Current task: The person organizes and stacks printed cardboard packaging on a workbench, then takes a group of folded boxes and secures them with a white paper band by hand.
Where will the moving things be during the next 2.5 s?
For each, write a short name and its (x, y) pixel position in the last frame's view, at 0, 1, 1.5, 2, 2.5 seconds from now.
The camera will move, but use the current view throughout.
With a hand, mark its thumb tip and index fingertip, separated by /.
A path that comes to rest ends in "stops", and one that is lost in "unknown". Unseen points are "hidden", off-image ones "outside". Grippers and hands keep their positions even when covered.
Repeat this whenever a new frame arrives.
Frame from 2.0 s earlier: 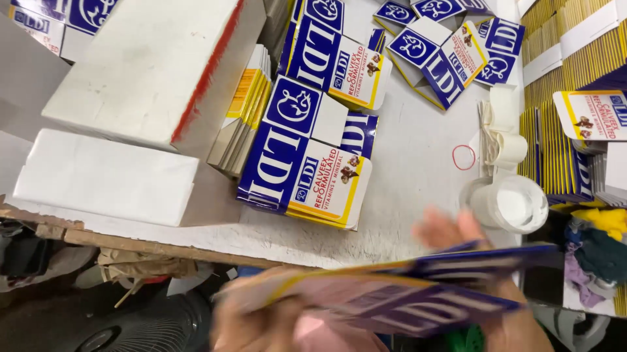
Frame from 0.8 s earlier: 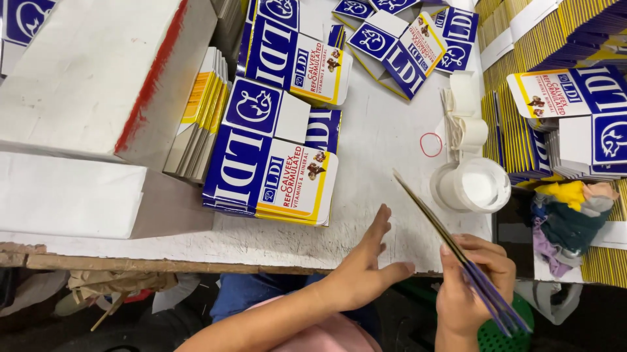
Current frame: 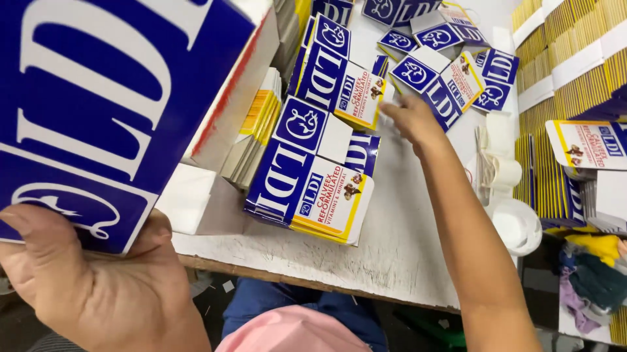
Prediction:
thin bunch of flat blue LDI cartons: (113, 108) outside (452, 27) (324, 73) (338, 64)
right hand: (386, 102)/(393, 99) (474, 8)/outside (462, 14)/(457, 3) (322, 66)/(334, 32) (344, 113)/(352, 60)

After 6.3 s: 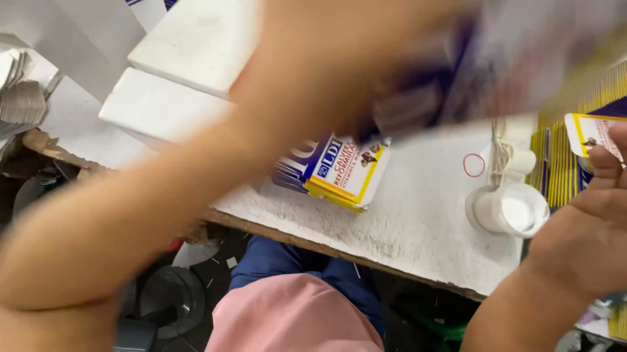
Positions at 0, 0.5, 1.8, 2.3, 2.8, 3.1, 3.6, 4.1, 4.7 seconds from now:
fanned bunch of yellow-edged LDI cartons: hidden (425, 238) (455, 214) (454, 217) (462, 216) (461, 217) (467, 219) stops
right hand: (626, 180)/(624, 149) (472, 212)/(463, 198) (477, 213)/(480, 180) (480, 216)/(483, 183) (479, 215)/(485, 184) (479, 217)/(485, 186) (491, 218)/(492, 188) (485, 222)/(494, 190) (474, 217)/(490, 180)

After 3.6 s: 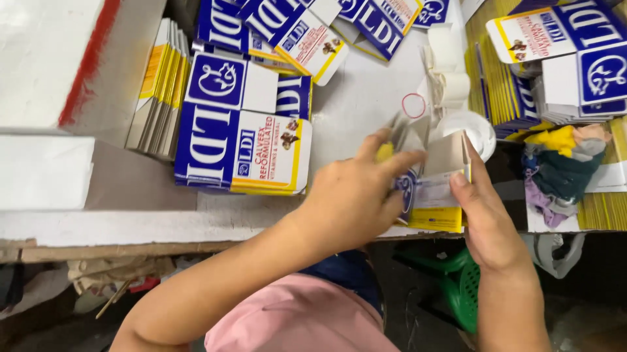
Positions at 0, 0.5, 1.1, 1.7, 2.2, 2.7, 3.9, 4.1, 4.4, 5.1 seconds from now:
fanned bunch of yellow-edged LDI cartons: (429, 184) (431, 187) (434, 185) outside (416, 143) (403, 145) (412, 184) (413, 183) (411, 177) (402, 193)
single carton with orange-yellow back: hidden hidden (447, 185) (534, 89) outside stops
single flat blue LDI carton: hidden hidden hidden hidden hidden (440, 152) (352, 22) stops
left hand: (415, 205)/(413, 158) (418, 194)/(430, 151) (395, 190)/(406, 167) (406, 68)/(454, 2) (440, 179)/(399, 147) (393, 174)/(388, 132) (415, 203)/(396, 128) (408, 203)/(399, 123) (419, 200)/(412, 168) (425, 253)/(388, 148)
right hand: (454, 175)/(451, 136) (450, 181)/(456, 137) (436, 179)/(446, 129) (602, 88)/(589, 59) (442, 139)/(433, 113) (455, 153)/(440, 132) (427, 168)/(419, 138) (429, 167)/(421, 138) (428, 164)/(419, 136) (439, 174)/(423, 144)

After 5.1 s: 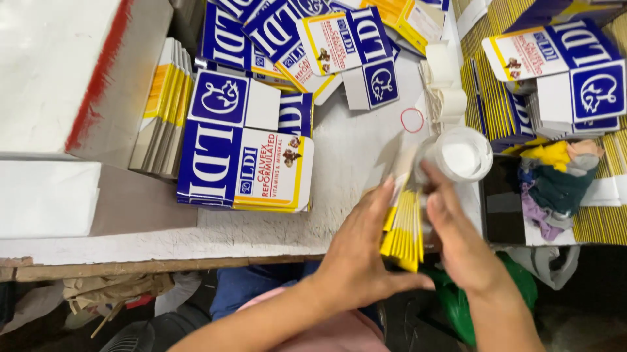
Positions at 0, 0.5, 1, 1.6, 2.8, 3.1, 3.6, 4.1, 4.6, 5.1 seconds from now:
fanned bunch of yellow-edged LDI cartons: (404, 215) (361, 244) (343, 255) (379, 219) (418, 261) (407, 240) (450, 276) (441, 240) (345, 173) (277, 147)
single flat blue LDI carton: (353, 51) (351, 58) (415, 85) hidden hidden hidden hidden hidden hidden hidden
left hand: (428, 276)/(391, 174) (359, 255)/(348, 223) (350, 258)/(332, 234) (377, 247)/(366, 212) (387, 276)/(374, 223) (394, 259)/(352, 193) (415, 265)/(394, 235) (348, 339)/(357, 257) (321, 251)/(331, 246) (244, 250)/(264, 237)
right hand: (440, 196)/(422, 164) (364, 111)/(399, 47) (481, 118)/(474, 99) (433, 199)/(416, 196) (444, 212)/(461, 184) (435, 229)/(452, 214) (449, 245)/(461, 225) (486, 225)/(480, 187) (385, 209)/(371, 168) (302, 150)/(315, 116)

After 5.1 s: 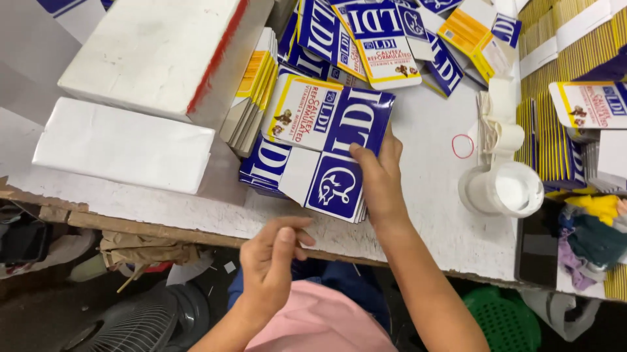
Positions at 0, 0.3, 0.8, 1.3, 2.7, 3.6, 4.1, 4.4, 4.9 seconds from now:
thick stack of flat LDI cartons: (269, 164) (269, 164) (269, 164) (334, 156) (396, 202) (396, 176) (396, 166) (395, 168) (388, 141)
fanned bunch of yellow-edged LDI cartons: (331, 142) (329, 146) (331, 140) (344, 149) (384, 239) hidden hidden hidden hidden
a few flat blue LDI cartons: hidden hidden hidden hidden hidden hidden (378, 172) (376, 168) (553, 108)
left hand: (288, 232)/(307, 225) (322, 234)/(308, 195) (321, 208)/(329, 170) (341, 221)/(337, 177) (347, 252)/(320, 134) (359, 232)/(422, 144) (360, 225)/(419, 142) (361, 226)/(420, 143) (369, 172)/(385, 136)
right hand: (357, 150)/(373, 120) (371, 147)/(354, 143) (413, 133)/(362, 148) (368, 181)/(366, 151) (382, 243)/(395, 202) (461, 158)/(444, 135) (456, 165)/(441, 155) (451, 167)/(441, 157) (584, 138)/(588, 129)

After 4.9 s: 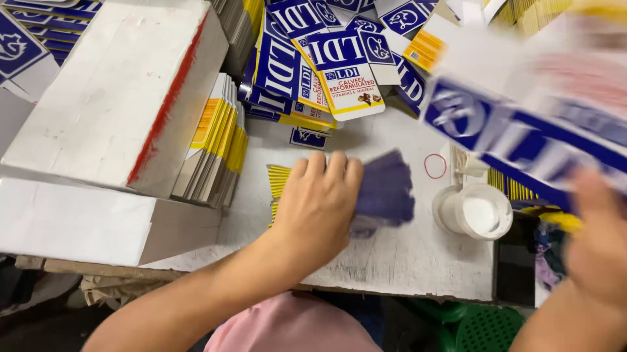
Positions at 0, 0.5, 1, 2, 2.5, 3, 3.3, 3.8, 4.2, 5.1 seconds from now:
thick stack of flat LDI cartons: (343, 196) (345, 199) (355, 222) (361, 202) (365, 230) (368, 249) (363, 233) (368, 246) (373, 229) (354, 236)
a few flat blue LDI cartons: (534, 112) (580, 140) stops
left hand: (335, 215)/(347, 179) (398, 230)/(337, 125) (353, 248)/(359, 198) (278, 191)/(303, 164) (298, 264)/(302, 194) (332, 262)/(310, 171) (326, 259)/(302, 157) (310, 280)/(286, 191) (331, 264)/(305, 200) (318, 285)/(276, 179)
right hand: (545, 179)/(551, 164) (337, 263)/(335, 236) (431, 246)/(417, 251) unknown

